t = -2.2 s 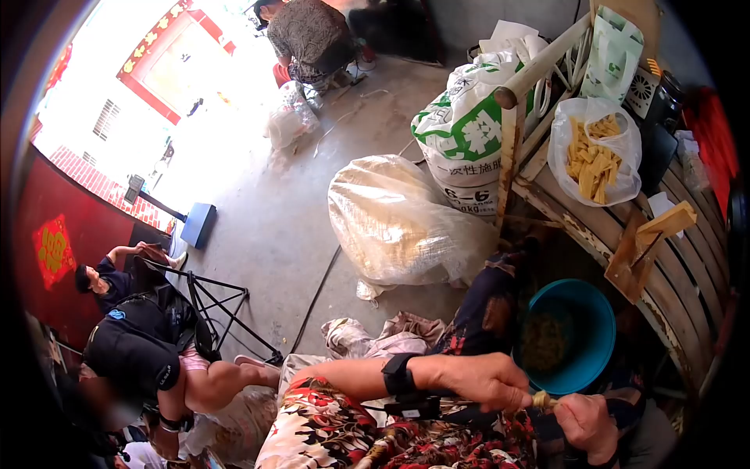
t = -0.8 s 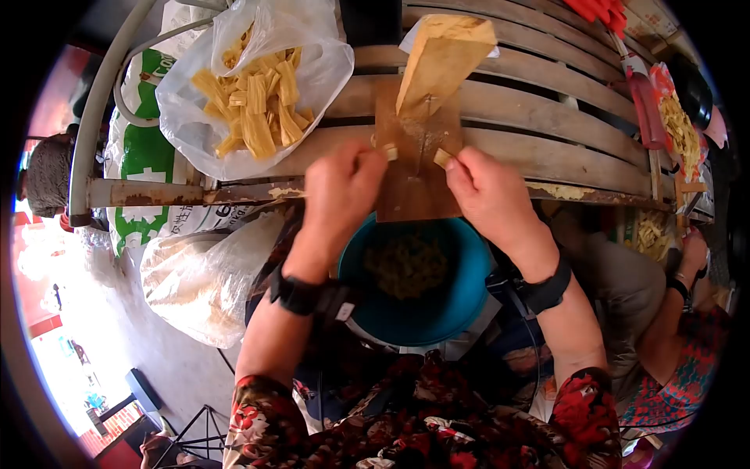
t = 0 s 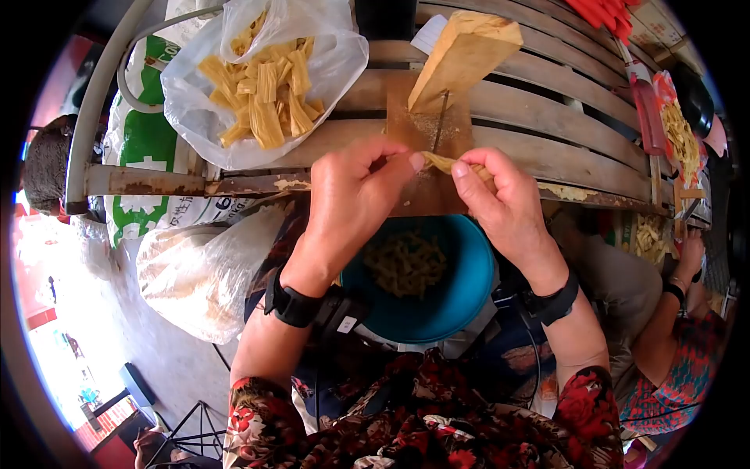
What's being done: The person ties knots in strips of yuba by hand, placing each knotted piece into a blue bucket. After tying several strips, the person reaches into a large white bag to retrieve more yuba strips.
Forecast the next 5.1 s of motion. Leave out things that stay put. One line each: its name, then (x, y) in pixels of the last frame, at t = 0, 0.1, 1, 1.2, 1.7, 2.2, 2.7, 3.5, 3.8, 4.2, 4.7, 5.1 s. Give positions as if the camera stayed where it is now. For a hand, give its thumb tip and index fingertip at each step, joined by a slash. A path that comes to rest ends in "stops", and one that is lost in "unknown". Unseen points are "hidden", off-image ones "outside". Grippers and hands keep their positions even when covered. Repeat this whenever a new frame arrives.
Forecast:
long yellow yuba strip: hidden hidden (346, 317) (346, 317) (327, 313) (315, 310) (306, 308) hidden hidden hidden hidden hidden
left hand: (413, 160)/(404, 158) (418, 147)/(409, 149) (270, 180)/(272, 144) (352, 260)/(360, 253) (321, 289)/(322, 288) (340, 269)/(339, 275) (314, 314)/(318, 309) unknown
right hand: (457, 171)/(462, 171) (457, 155)/(465, 153) (460, 301)/(458, 287) (475, 306)/(474, 299) (464, 305)/(465, 299) (484, 322)/(485, 316) (478, 348)/(478, 339) (420, 427)/(408, 410) outside outside outside unknown

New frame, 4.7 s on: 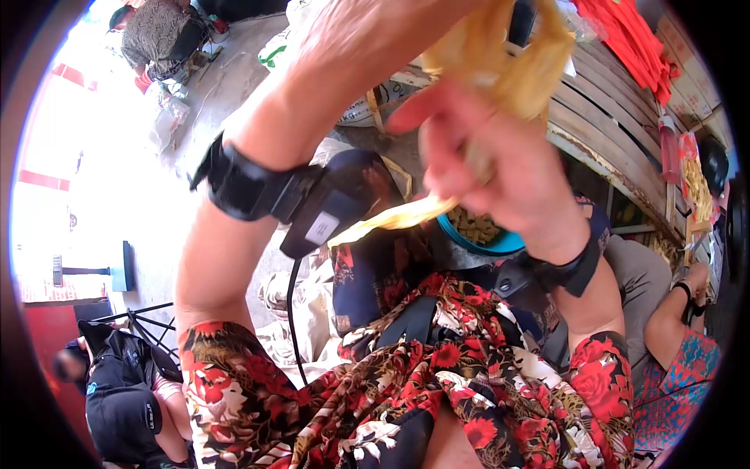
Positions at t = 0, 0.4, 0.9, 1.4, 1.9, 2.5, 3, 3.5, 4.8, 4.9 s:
long yellow yuba strip: (516, 64) (490, 90) (493, 48) (438, 106) (500, 165) (501, 176) (459, 182) (482, 144) (528, 220) (507, 226)
left hand: outside (378, 174)/(379, 149) (164, 46)/(158, 31) (152, 94)/(146, 78) (299, 85)/(307, 53) (452, 166)/(440, 175) (423, 128)/(422, 135) (460, 131)/(463, 133) (514, 227)/(530, 219) (498, 238)/(514, 224)

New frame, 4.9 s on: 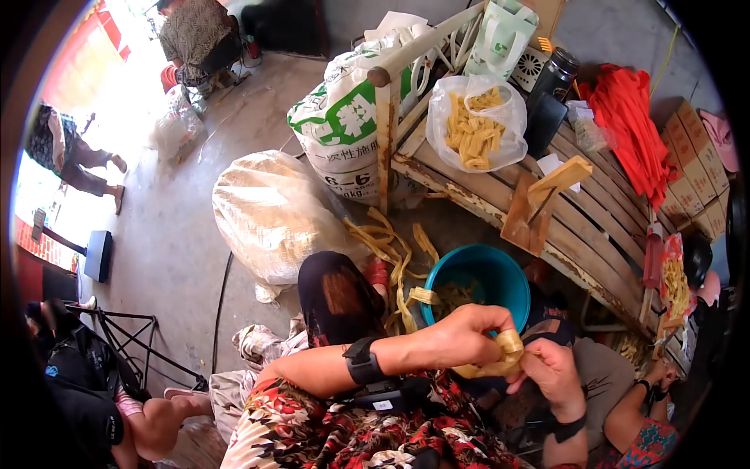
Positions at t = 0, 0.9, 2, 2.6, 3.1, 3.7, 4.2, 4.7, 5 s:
long yellow yuba strip: (506, 352) (499, 355) (512, 315) (534, 297) (535, 292) (525, 206) (499, 236) (444, 271) (459, 295)
left hand: (496, 357)/(510, 348) (503, 353)/(508, 343) (509, 326)/(506, 317) (504, 288)/(504, 282) (518, 281)/(525, 275) (522, 202)/(514, 200) (495, 243)/(491, 246) (354, 176)/(342, 183) (358, 166)/(346, 178)
right hand: (523, 357)/(518, 362) (512, 346)/(510, 340) (533, 320)/(522, 338) (562, 303)/(542, 326) (542, 286)/(527, 315) (550, 224)/(553, 232) (502, 242)/(488, 243) (485, 225)/(474, 233) (490, 255)/(483, 262)

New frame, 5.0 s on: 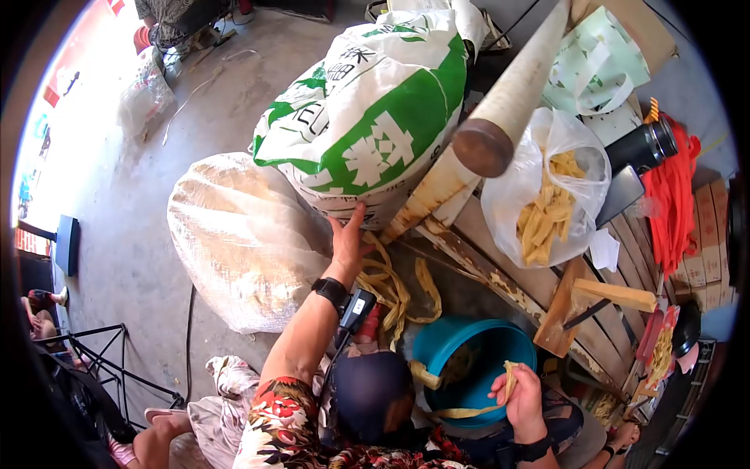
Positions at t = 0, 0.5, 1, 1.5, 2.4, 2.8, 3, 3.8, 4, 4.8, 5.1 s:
long yellow yuba strip: (475, 409) (473, 414) (468, 422) (475, 423) (480, 418) (472, 425) (477, 438) (493, 411) (455, 383) (438, 396) (429, 406)
white and green printed sack: (363, 123) (359, 129) (347, 128) (348, 117) (346, 114) (332, 119) stops
left hand: (361, 205)/(340, 207) (340, 188)/(334, 183) (309, 170)/(309, 174) (373, 198)/(370, 209) (360, 180)/(357, 180) (320, 198)/(323, 192) (427, 356)/(437, 318) (478, 419)/(466, 422) (440, 394)/(434, 393) (425, 404)/(416, 397) (414, 414)/(408, 402)
right hand: (518, 369)/(508, 373) (512, 379)/(505, 386) (509, 394)/(500, 398) (506, 394)/(494, 397) (498, 397)/(486, 398) (505, 398)/(492, 401) (517, 417)/(505, 413) (421, 445)/(422, 442) (406, 442)/(400, 438) (399, 438)/(394, 430) (417, 429)/(413, 421)

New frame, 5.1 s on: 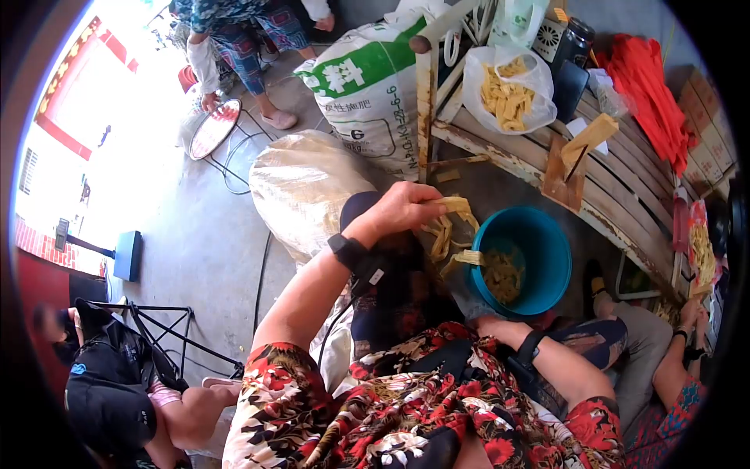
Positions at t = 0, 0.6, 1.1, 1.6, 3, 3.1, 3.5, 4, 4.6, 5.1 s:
long yellow yuba strip: (455, 208) (583, 279) (595, 273) (620, 279) (557, 269) (553, 273) (551, 254) (560, 251) (576, 239) (573, 227)
left hand: (444, 211)/(440, 212) (576, 273)/(568, 285) (582, 276)/(584, 268) (597, 280)/(585, 285) (554, 255)/(558, 237) (546, 258)/(553, 247) (560, 253)/(556, 272) (538, 240)/(537, 236) (556, 229)/(556, 224) (551, 215)/(553, 211)
right hand: (474, 336)/(470, 332) (582, 286)/(571, 262) (606, 273)/(594, 269) (645, 278)/(633, 275) (572, 276)/(565, 246) (571, 278)/(564, 245) (568, 256)/(570, 241) (588, 264)/(575, 284) (592, 247)/(578, 272) (598, 224)/(573, 245)

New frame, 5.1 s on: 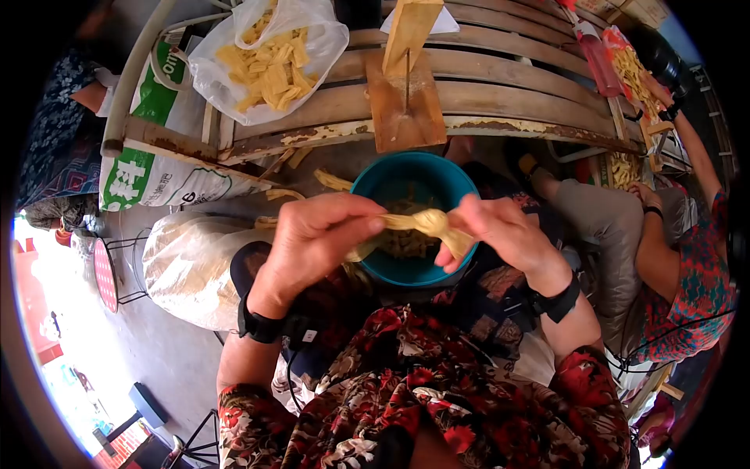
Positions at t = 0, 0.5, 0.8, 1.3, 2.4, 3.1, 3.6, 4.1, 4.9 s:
long yellow yuba strip: (422, 222) (410, 138) (392, 101) (464, 169) (432, 277) (430, 268) (456, 312) (403, 161) (475, 178)
left hand: (377, 228)/(379, 217) (389, 141)/(381, 138) (387, 95)/(372, 103) (409, 224)/(416, 227) (422, 254)/(432, 243) (381, 267)/(385, 239) (423, 303)/(424, 288) (380, 160)/(374, 158) (399, 267)/(420, 246)
right hand: (463, 202)/(440, 237) (435, 140)/(439, 157) (432, 100)/(443, 106) (534, 117)/(506, 127) (466, 278)/(444, 228) (490, 270)/(476, 296) (451, 277)/(420, 332) (436, 163)/(445, 171) (558, 121)/(539, 118)

